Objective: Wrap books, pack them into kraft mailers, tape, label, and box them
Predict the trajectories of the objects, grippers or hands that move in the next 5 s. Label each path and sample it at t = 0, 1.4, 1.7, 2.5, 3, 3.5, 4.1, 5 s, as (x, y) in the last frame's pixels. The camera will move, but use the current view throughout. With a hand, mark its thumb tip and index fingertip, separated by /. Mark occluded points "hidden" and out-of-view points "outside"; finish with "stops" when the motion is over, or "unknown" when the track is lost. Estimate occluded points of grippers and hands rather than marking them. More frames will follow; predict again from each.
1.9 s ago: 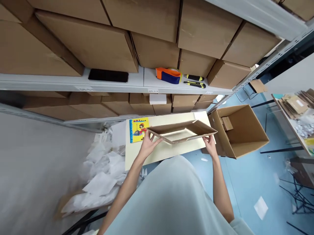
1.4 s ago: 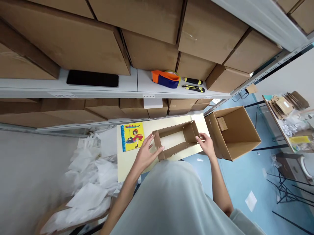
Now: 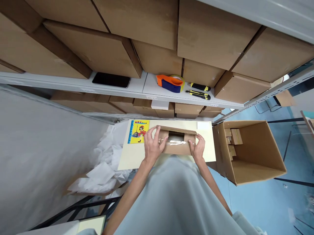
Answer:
orange and blue tape dispenser: (170, 83) (170, 83) (170, 83) (170, 83) (168, 82) (166, 126) (170, 148) (179, 153)
left hand: (167, 135)/(162, 126) (157, 140)/(155, 133) (159, 141)/(157, 134) (158, 130)/(156, 123) (154, 106)/(159, 99) (157, 145)/(157, 139) (155, 149)/(157, 137) (165, 153)/(167, 154)
right hand: (190, 140)/(195, 135) (185, 138)/(188, 131) (187, 136)/(189, 131) (187, 124)/(189, 118) (169, 88)/(171, 81) (161, 139)/(160, 131) (168, 158)/(170, 145) (182, 163)/(182, 159)

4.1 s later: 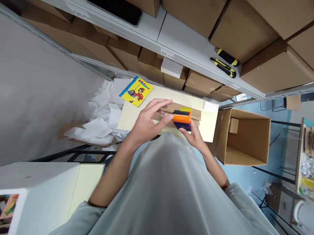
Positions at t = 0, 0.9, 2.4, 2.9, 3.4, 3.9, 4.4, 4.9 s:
small kraft cardboard mailer box: (179, 111) (179, 111) (179, 111) (176, 115) (179, 116) (184, 115) stops
orange and blue tape dispenser: (182, 119) (192, 127) (185, 118) (183, 117) (188, 119) (213, 123) (215, 122) (209, 122)
left hand: (172, 115)/(173, 102) (184, 123)/(184, 124) (153, 111)/(153, 112) (164, 112)/(161, 109) (177, 128)/(175, 105) (178, 127)/(174, 105) (183, 124)/(176, 106) (181, 127)/(174, 106)
right hand: (179, 129)/(180, 117) (191, 137)/(191, 133) (183, 122)/(187, 122) (180, 122)/(187, 122) (184, 125)/(191, 126) (214, 127)/(217, 127) (215, 128)/(218, 128) (209, 127)/(208, 126)

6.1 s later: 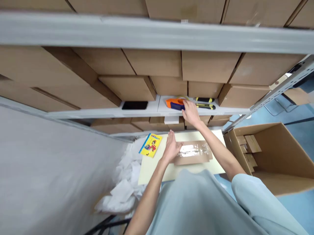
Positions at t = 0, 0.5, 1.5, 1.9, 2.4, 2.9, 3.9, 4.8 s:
small kraft cardboard mailer box: (191, 152) (191, 151) (187, 149) (187, 150) (188, 147) (188, 147) (190, 151) (188, 156)
left hand: (181, 143)/(173, 130) (187, 151)/(179, 150) (172, 164)/(173, 160) unknown
right hand: (184, 111)/(183, 102) (200, 147)/(208, 145) (202, 155)/(203, 155) (200, 144)/(202, 143) (205, 152)/(206, 148) (199, 145)/(197, 143) (197, 136)/(198, 139) (155, 152)/(157, 153)

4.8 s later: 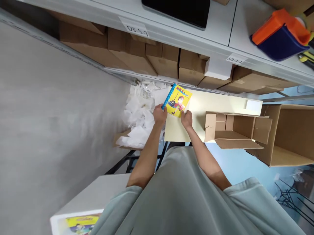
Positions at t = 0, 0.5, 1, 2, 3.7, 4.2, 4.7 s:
small kraft cardboard mailer box: (235, 130) (235, 130) (235, 130) (235, 130) (235, 130) (242, 128) (247, 128)
yellow children's book with blue spine: (177, 101) (178, 103) (179, 104) (183, 106) (228, 125) (245, 129) (245, 129)
white translucent wrapping sleeve: (160, 97) (160, 97) (166, 99) (181, 103) (228, 127) (244, 131) (244, 131)
left hand: (165, 107)/(164, 104) (167, 115)/(168, 113) unknown

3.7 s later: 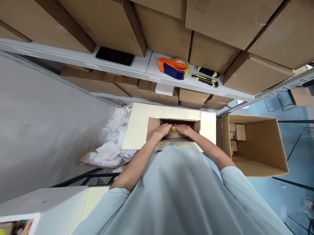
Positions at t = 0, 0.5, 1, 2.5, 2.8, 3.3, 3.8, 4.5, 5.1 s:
small kraft cardboard mailer box: (174, 131) (175, 130) (178, 129) (168, 126) (169, 124) stops
orange and blue tape dispenser: (173, 69) (173, 69) (173, 69) (173, 69) (168, 67) (166, 82) (161, 123) (158, 137) (156, 138)
left hand: (170, 129)/(173, 129) (159, 135)/(150, 122) (169, 143)/(169, 132) (155, 116)/(157, 112) (157, 74)/(161, 64) (155, 100)/(156, 96) (152, 135)/(153, 131) (135, 145)/(134, 144) (130, 144)/(130, 141)

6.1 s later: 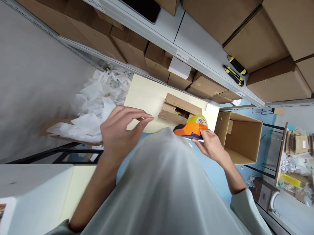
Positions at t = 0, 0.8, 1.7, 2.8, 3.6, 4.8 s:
orange and blue tape dispenser: (191, 129) (188, 113) (185, 113) stops
left hand: (156, 117)/(155, 120) (161, 104)/(159, 105) (155, 101)/(156, 104) (164, 106)/(159, 105) (162, 106)/(159, 103) (161, 104)/(166, 98)
right hand: (191, 141)/(192, 132) (187, 117)/(189, 116) (185, 119)/(189, 117) (185, 119)/(189, 120) (183, 119)/(188, 118) (185, 118)/(188, 117)

